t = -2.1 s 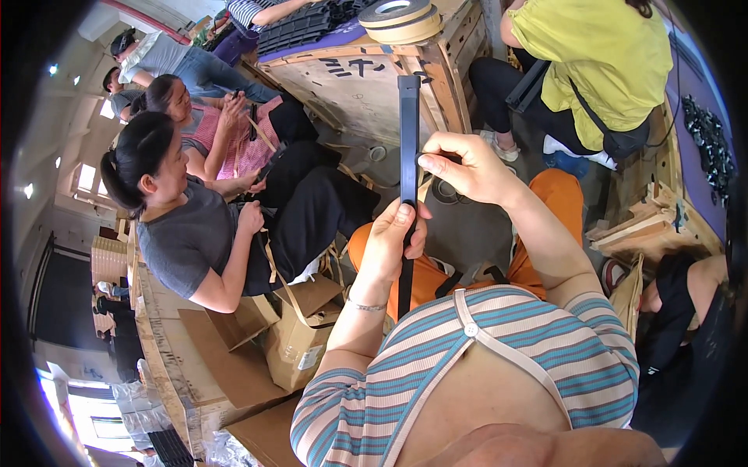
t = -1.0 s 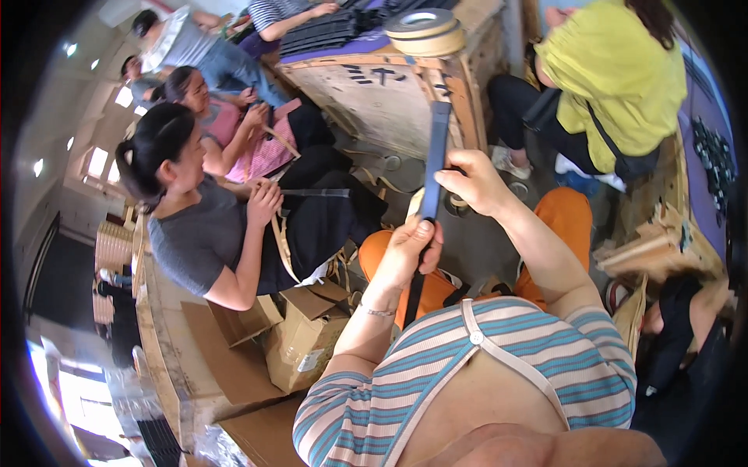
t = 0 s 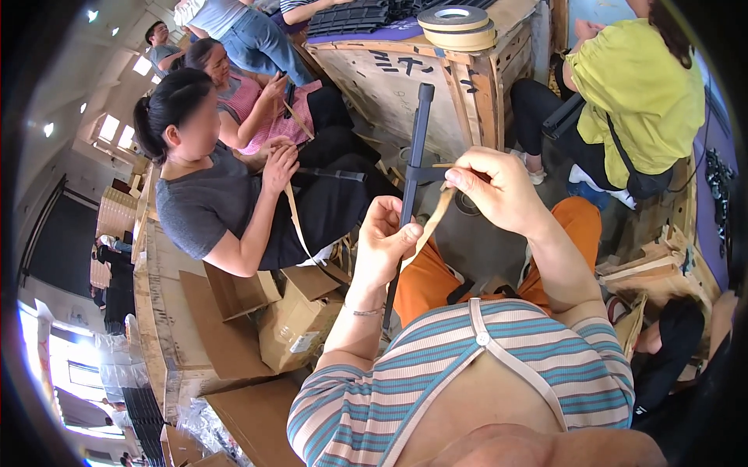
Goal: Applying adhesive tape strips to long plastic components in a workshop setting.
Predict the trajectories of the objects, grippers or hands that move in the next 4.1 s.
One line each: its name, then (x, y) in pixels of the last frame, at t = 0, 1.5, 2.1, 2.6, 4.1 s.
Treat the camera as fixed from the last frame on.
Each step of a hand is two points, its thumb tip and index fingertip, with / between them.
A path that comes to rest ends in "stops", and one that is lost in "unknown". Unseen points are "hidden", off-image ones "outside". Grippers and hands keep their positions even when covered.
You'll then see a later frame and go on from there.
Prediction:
long black plastic bar: (408, 203) (404, 211) (396, 215) (405, 218) (412, 214)
black adhesive tape strip with tan backing: (449, 183) (462, 190) (465, 194) (443, 194) (397, 193)
left hand: (416, 221)/(404, 210) (389, 210)/(404, 215) (375, 219)/(408, 242) (381, 220)/(415, 254) (403, 226)/(407, 262)
right hand: (451, 176)/(455, 182) (463, 188)/(475, 196) (467, 192)/(477, 195) (452, 193)/(446, 182) (417, 191)/(400, 188)

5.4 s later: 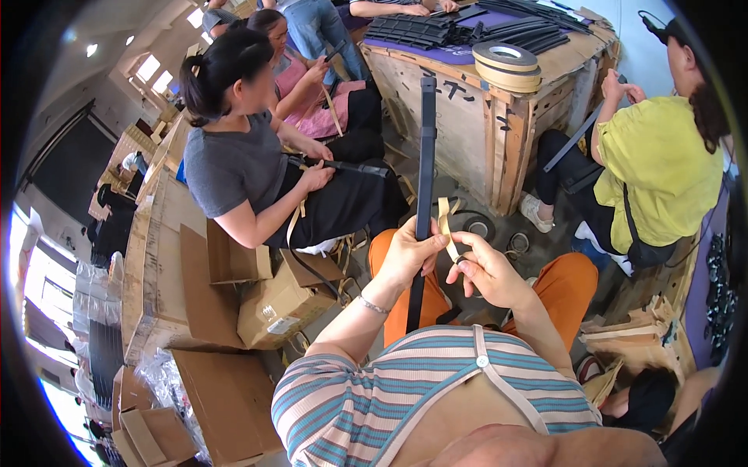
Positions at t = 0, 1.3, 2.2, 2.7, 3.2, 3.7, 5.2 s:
long black plastic bar: (424, 201) (438, 202) (439, 204) (439, 205) (446, 211) (419, 207) (416, 203)
black adhesive tape strip with tan backing: (448, 231) (462, 213) (456, 213) (454, 218) (452, 212) (458, 208) (452, 214)
left hand: (445, 234)/(436, 233) (421, 241)/(444, 253) (422, 246)/(444, 255) (423, 247)/(443, 259) (431, 252)/(449, 265) (417, 243)/(421, 239) (405, 222)/(407, 215)
right hand: (463, 261)/(453, 241) (463, 202)/(460, 207) (452, 204)/(453, 209) (448, 204)/(451, 211) (453, 206)/(457, 215) (458, 199)/(459, 203) (457, 211)/(458, 213)

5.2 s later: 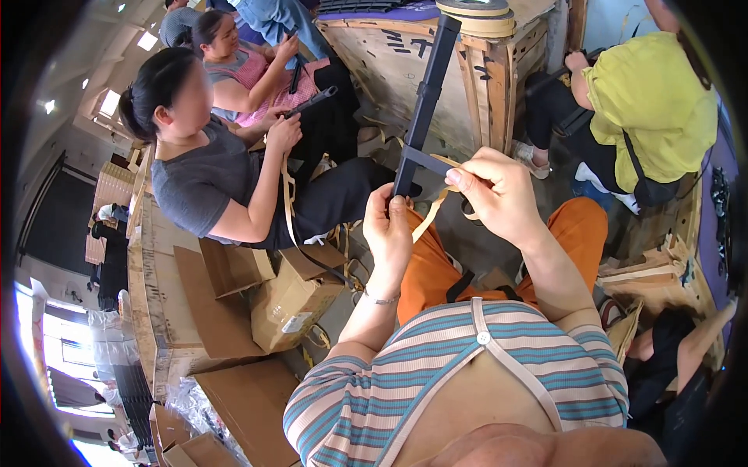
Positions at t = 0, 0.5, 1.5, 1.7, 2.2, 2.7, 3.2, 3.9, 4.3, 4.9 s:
long black plastic bar: (406, 173) (405, 178) (377, 176) (381, 179) (386, 188) (396, 181) (391, 179) (392, 193) (391, 200) (410, 180)
black adhesive tape strip with tan backing: (450, 179) (448, 177) (454, 187) (454, 188) (457, 186) (431, 188) (413, 185) (410, 202) (410, 207) (429, 166)
left hand: (398, 196)/(399, 188) (396, 200)/(407, 197) (364, 207)/(385, 216) (367, 209)/(387, 219) (367, 213)/(391, 236) (371, 223)/(402, 242) (371, 216)/(402, 231) (380, 221)/(395, 249) (380, 221)/(396, 243) (402, 219)/(401, 244)
right hand: (455, 175)/(456, 176) (449, 172)/(450, 176) (458, 187)/(473, 186) (460, 187)/(475, 185) (462, 182)/(474, 183) (442, 194)/(444, 184) (414, 188)/(410, 182) (406, 190)/(407, 198) (401, 188)/(400, 202) (415, 175)/(401, 174)

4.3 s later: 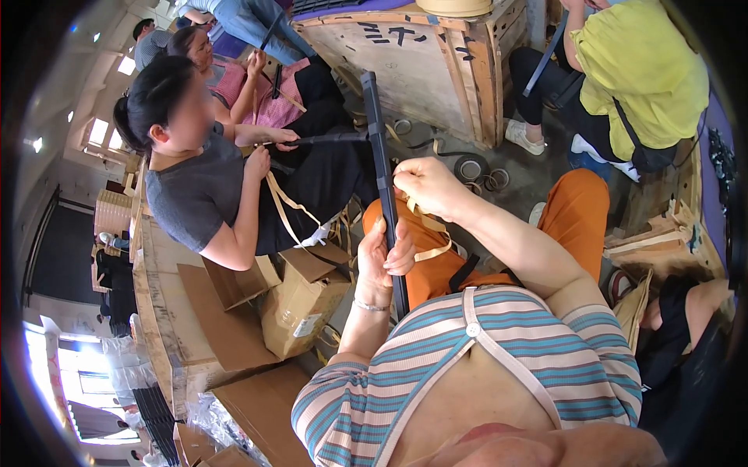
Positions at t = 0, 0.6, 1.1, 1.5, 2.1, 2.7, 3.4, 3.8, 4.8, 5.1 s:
long black plastic bar: (386, 191) (402, 168) (430, 165) (398, 159) (425, 155) (404, 174) (427, 178) (436, 175) (439, 175) (443, 170)
black adhesive tape strip with tan backing: (407, 196) (420, 153) (445, 151) (454, 194) (455, 205) (444, 176) (466, 205) (467, 209) (459, 202) (462, 199)
left hand: (377, 214)/(395, 235) (399, 210)/(400, 235) (416, 207)/(432, 233) (425, 195)/(423, 192) (447, 201)/(437, 190) (431, 174)/(422, 165) (435, 201)/(446, 196) (435, 214)/(460, 220) (438, 213)/(459, 222) (443, 214)/(466, 223)
right hand: (395, 178)/(396, 192) (405, 163)/(392, 164) (437, 166)/(415, 163) (455, 196)/(438, 205) (454, 213)/(452, 233) (458, 168)/(449, 175) (463, 181)/(464, 193) (457, 192)/(461, 198) (451, 199)/(458, 206) (453, 202)/(457, 209)

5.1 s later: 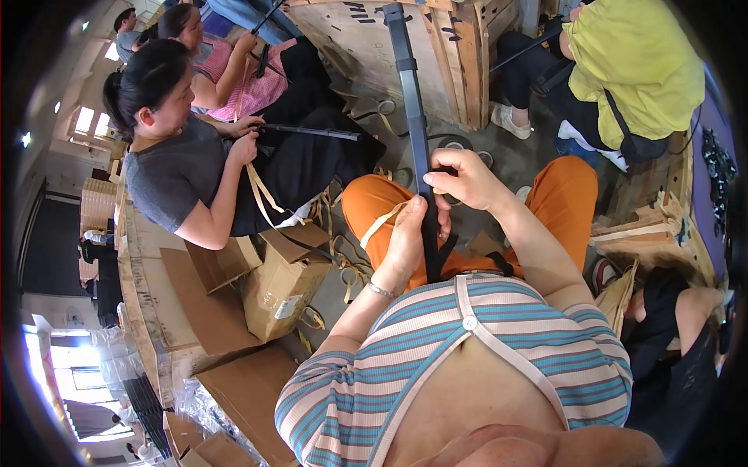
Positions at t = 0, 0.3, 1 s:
long black plastic bar: (420, 146) (404, 146) (392, 148)
left hand: (419, 191)/(443, 201) (429, 199)/(426, 198) (394, 196)/(395, 193)

